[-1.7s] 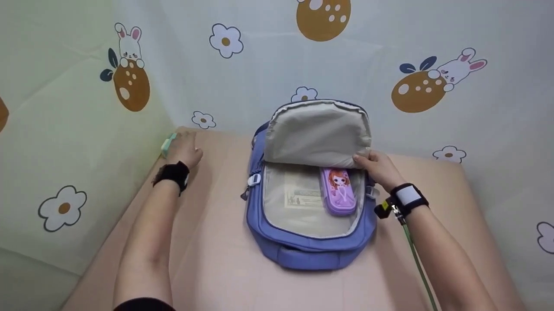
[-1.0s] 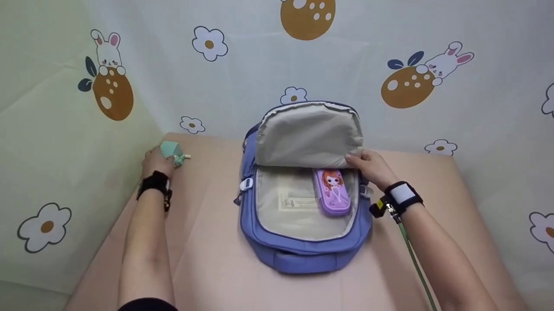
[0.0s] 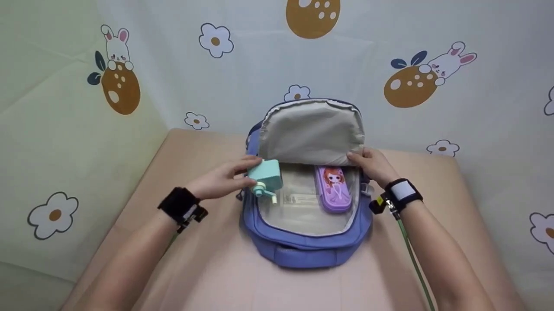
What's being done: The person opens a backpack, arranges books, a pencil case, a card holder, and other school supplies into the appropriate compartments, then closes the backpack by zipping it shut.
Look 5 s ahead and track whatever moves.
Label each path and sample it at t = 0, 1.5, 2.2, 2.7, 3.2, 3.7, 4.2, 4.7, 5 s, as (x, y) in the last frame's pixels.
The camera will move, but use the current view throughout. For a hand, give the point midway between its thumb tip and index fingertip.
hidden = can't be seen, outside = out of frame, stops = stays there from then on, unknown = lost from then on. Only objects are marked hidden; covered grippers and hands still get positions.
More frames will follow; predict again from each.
mint green pencil sharpener: (266, 176) (301, 182) (301, 182) hidden hidden hidden hidden hidden hidden
left hand: (255, 173) (260, 146) (266, 161) (267, 196) (264, 219) (276, 218) (326, 213) (324, 213) unknown
right hand: (346, 160) (344, 161) (355, 164) (358, 191) (354, 213) (351, 216) (354, 218) (362, 191) (362, 177)

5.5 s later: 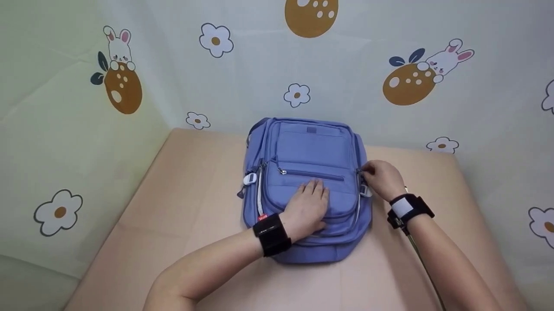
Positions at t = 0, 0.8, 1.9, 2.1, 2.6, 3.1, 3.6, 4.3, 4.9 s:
left hand: (324, 210) (323, 210) (338, 225) (335, 221) (333, 219) (333, 220) (315, 225) (314, 224) (304, 224)
right hand: (359, 173) (361, 175) (361, 193) (362, 193) (364, 202) (362, 218) (362, 216) (357, 233) (347, 241)

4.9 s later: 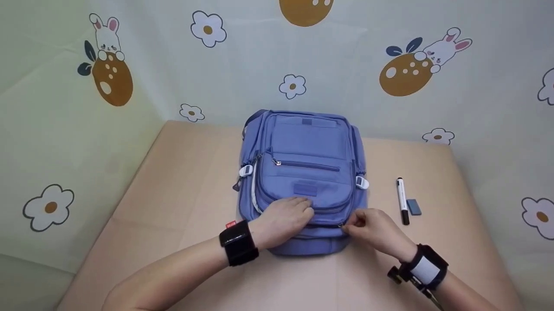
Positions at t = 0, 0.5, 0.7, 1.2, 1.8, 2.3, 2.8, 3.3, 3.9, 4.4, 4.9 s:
left hand: (300, 217) (270, 210) (270, 210) (271, 211) (261, 210) (255, 208) (256, 209) (277, 226) (266, 220) (259, 220) (250, 211)
right hand: (343, 232) (343, 232) (340, 234) (307, 235) (306, 235) (297, 235) (273, 231) (282, 230) (306, 228) stops

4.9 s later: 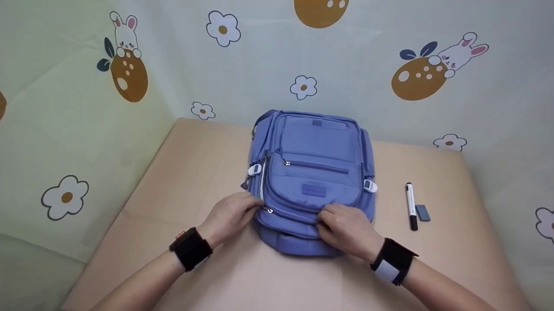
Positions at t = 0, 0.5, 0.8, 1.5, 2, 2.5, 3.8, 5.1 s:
left hand: (258, 209) (261, 213) (262, 215) (252, 195) (251, 194) (252, 189) (260, 166) (265, 153)
right hand: (316, 225) (289, 223) (288, 223) (292, 220) (281, 218) (278, 211) stops

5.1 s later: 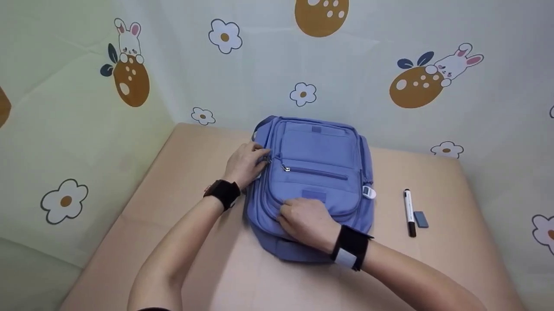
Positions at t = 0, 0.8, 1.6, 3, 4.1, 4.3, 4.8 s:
left hand: (264, 158) (262, 164) (260, 174) (259, 184) (265, 202) (265, 202) (289, 214)
right hand: (279, 219) (310, 215) (312, 216) (332, 218) (348, 217) stops

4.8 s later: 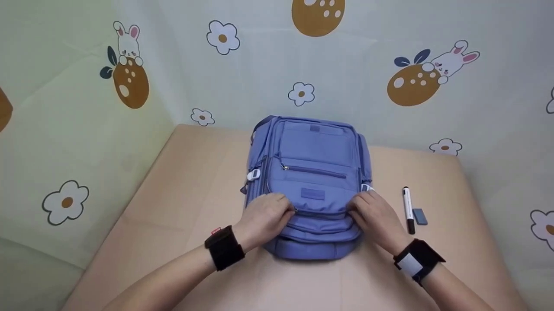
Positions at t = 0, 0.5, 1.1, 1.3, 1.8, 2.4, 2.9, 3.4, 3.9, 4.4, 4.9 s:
left hand: (288, 212) (289, 214) (299, 216) (317, 220) (326, 227) (294, 210) (295, 211) (295, 212) (304, 210) (338, 211) (340, 212)
right hand: (346, 212) (357, 202) (355, 201) (355, 201) (355, 201) (348, 214) (336, 223) (356, 217) (360, 211) stops

